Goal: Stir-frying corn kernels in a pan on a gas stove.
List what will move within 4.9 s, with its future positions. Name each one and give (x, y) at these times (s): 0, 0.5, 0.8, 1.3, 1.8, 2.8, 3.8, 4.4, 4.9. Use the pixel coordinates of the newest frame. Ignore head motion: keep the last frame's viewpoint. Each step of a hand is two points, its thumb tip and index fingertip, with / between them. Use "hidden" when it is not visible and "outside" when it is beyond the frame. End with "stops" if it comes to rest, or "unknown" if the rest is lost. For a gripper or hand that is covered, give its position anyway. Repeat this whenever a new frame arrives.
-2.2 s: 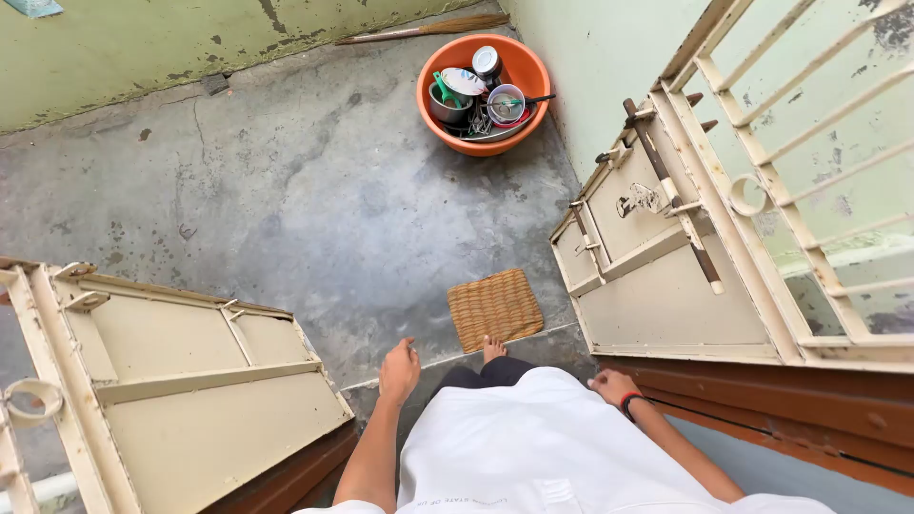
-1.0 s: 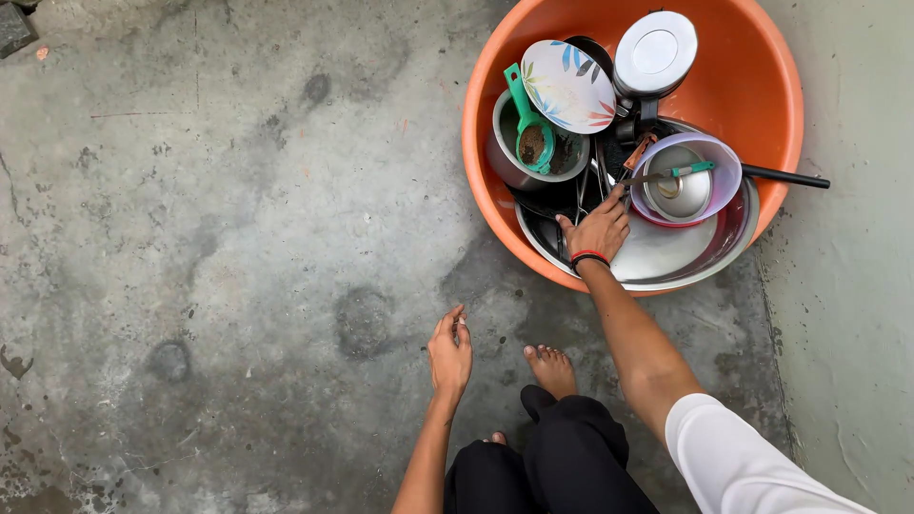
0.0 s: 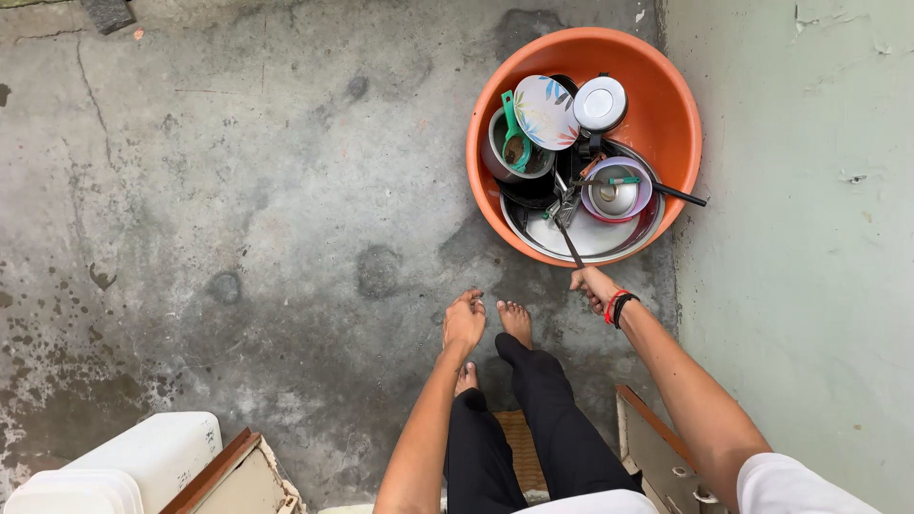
steel pincer tongs: (564, 231) (422, 384) outside outside outside outside outside outside outside
left hand: (476, 302)/(475, 292) outside/(388, 479) outside outside outside outside outside outside outside
right hand: (573, 281)/(584, 284) outside/(507, 451) outside outside outside outside outside outside outside

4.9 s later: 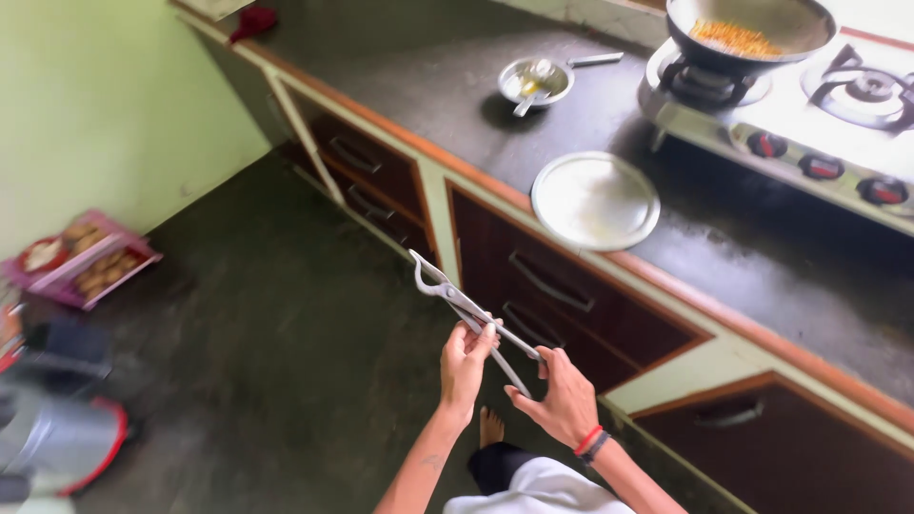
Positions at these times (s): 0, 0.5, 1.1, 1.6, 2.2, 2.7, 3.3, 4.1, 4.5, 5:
steel pincer tongs: (474, 317) (453, 165) (471, 123) stops
left hand: (488, 326)/(492, 322) (458, 152)/(461, 156) (470, 117)/(461, 133) (470, 105)/(461, 114) stops
right hand: (512, 391)/(540, 352) (452, 197)/(486, 175) (458, 135)/(484, 124) (461, 133)/(486, 125) (463, 145)/(489, 138) (463, 140)/(488, 131) stops

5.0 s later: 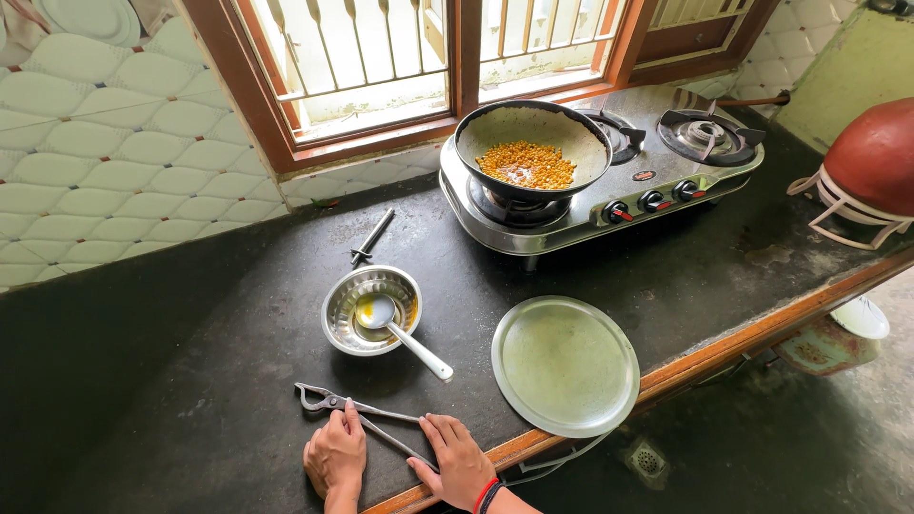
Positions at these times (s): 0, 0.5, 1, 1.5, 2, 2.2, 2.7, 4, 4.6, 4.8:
right hand: (413, 463)/(425, 419) (413, 462)/(424, 419) (413, 468)/(424, 425) (412, 472)/(425, 429) (409, 474)/(420, 429) (409, 474)/(418, 429) (412, 487)/(415, 432) (416, 475)/(419, 429) stops

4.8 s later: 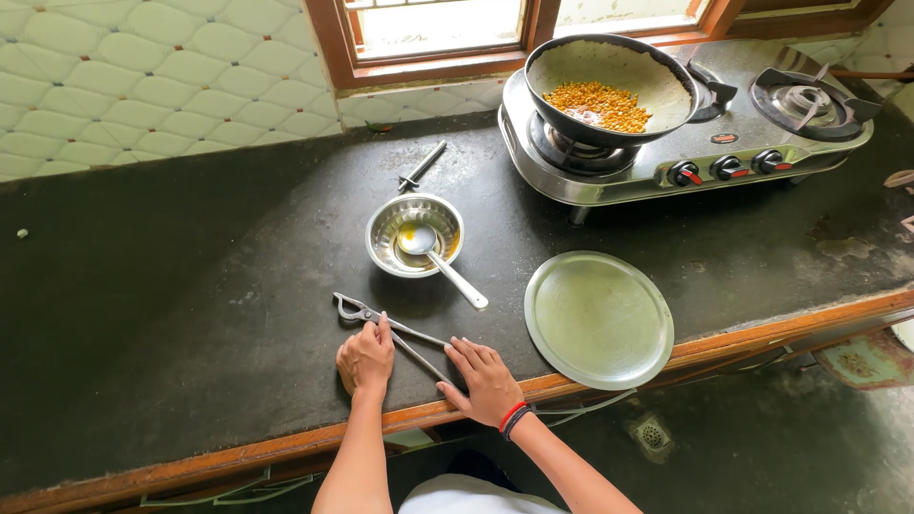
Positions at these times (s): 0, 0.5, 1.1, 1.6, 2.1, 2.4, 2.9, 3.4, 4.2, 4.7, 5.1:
right hand: (442, 384)/(450, 344) (443, 383)/(452, 345) (442, 383)/(452, 344) (440, 384)/(450, 345) (439, 386)/(449, 347) (440, 385)/(453, 346) (441, 380)/(456, 338) (450, 366)/(459, 342) (682, 197)/(705, 192) (681, 169)/(703, 167) (682, 181)/(700, 191)

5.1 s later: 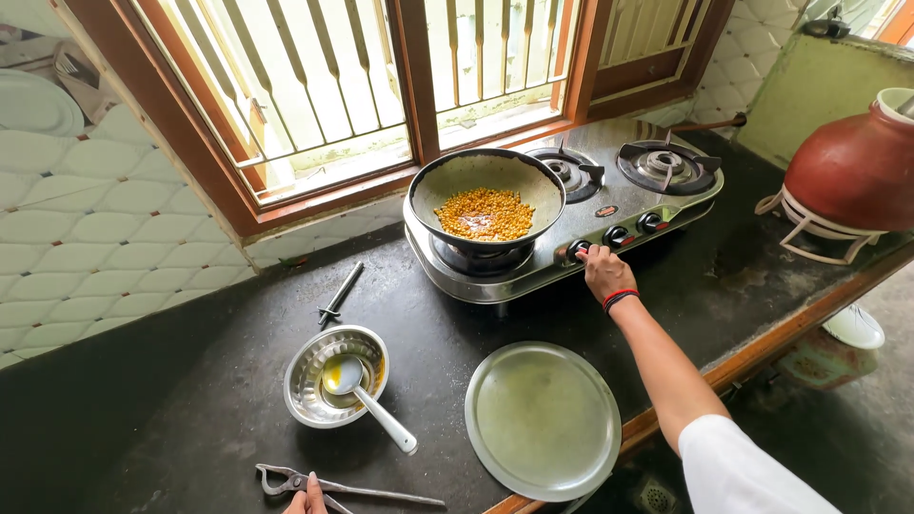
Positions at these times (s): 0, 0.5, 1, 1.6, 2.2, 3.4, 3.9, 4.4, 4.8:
steel serving spoon: (367, 401) (367, 401) (367, 401) (367, 401) (367, 401) (365, 388) (390, 301) (511, 154) (469, 176)
yellow corn kernels: (484, 214) (484, 214) (484, 214) (484, 214) (484, 214) (484, 214) (484, 214) (484, 214) (469, 200)
left hand: (313, 473)/(311, 508) (314, 474)/(311, 508) (312, 470)/(309, 499) (313, 469)/(311, 506) (313, 470)/(311, 501) (309, 471)/(307, 493) (346, 487)/(311, 489) (372, 477)/(331, 473) (366, 496)/(328, 488)
right hand: (577, 252)/(596, 257) (578, 247)/(594, 253) (576, 244)/(591, 251) (576, 244)/(593, 251) (578, 243)/(593, 251) (389, 400)/(392, 416) (451, 346)/(449, 348) (544, 176)/(552, 178) (515, 190)/(523, 195)

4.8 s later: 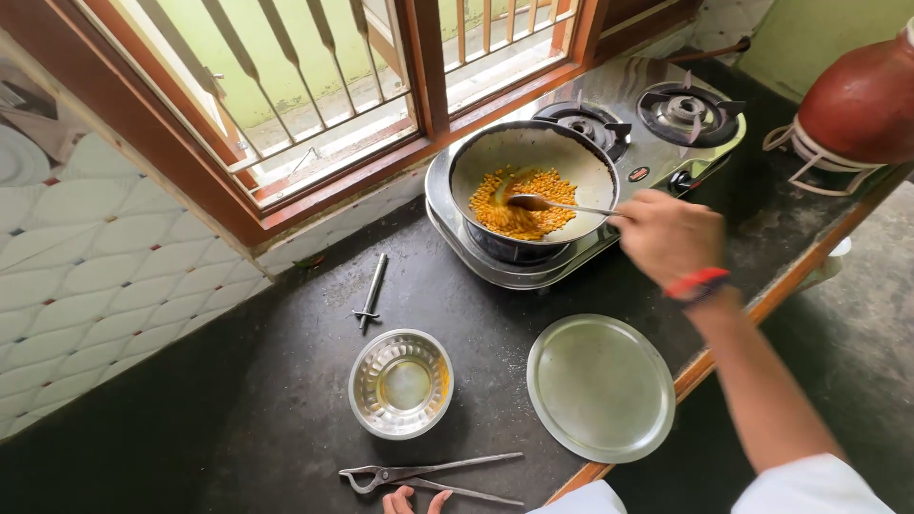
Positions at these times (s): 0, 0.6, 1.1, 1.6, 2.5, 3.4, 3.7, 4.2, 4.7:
steel serving spoon: (564, 206) (602, 184) (550, 211) (584, 192) (551, 224) (575, 220) (552, 229) (578, 199) (576, 205)
left hand: (448, 492)/(409, 492) (443, 491)/(404, 489) (444, 490)/(405, 486) (441, 490)/(403, 486) (429, 485)/(405, 493) (463, 430)/(448, 423) stops
right hand: (615, 216)/(621, 218) (632, 201)/(637, 202) (596, 221)/(598, 218) (615, 209)/(624, 206) (600, 236)/(613, 231) (615, 235)/(626, 231) (603, 242)/(613, 235) (608, 214)/(615, 209) (627, 228)/(632, 222)

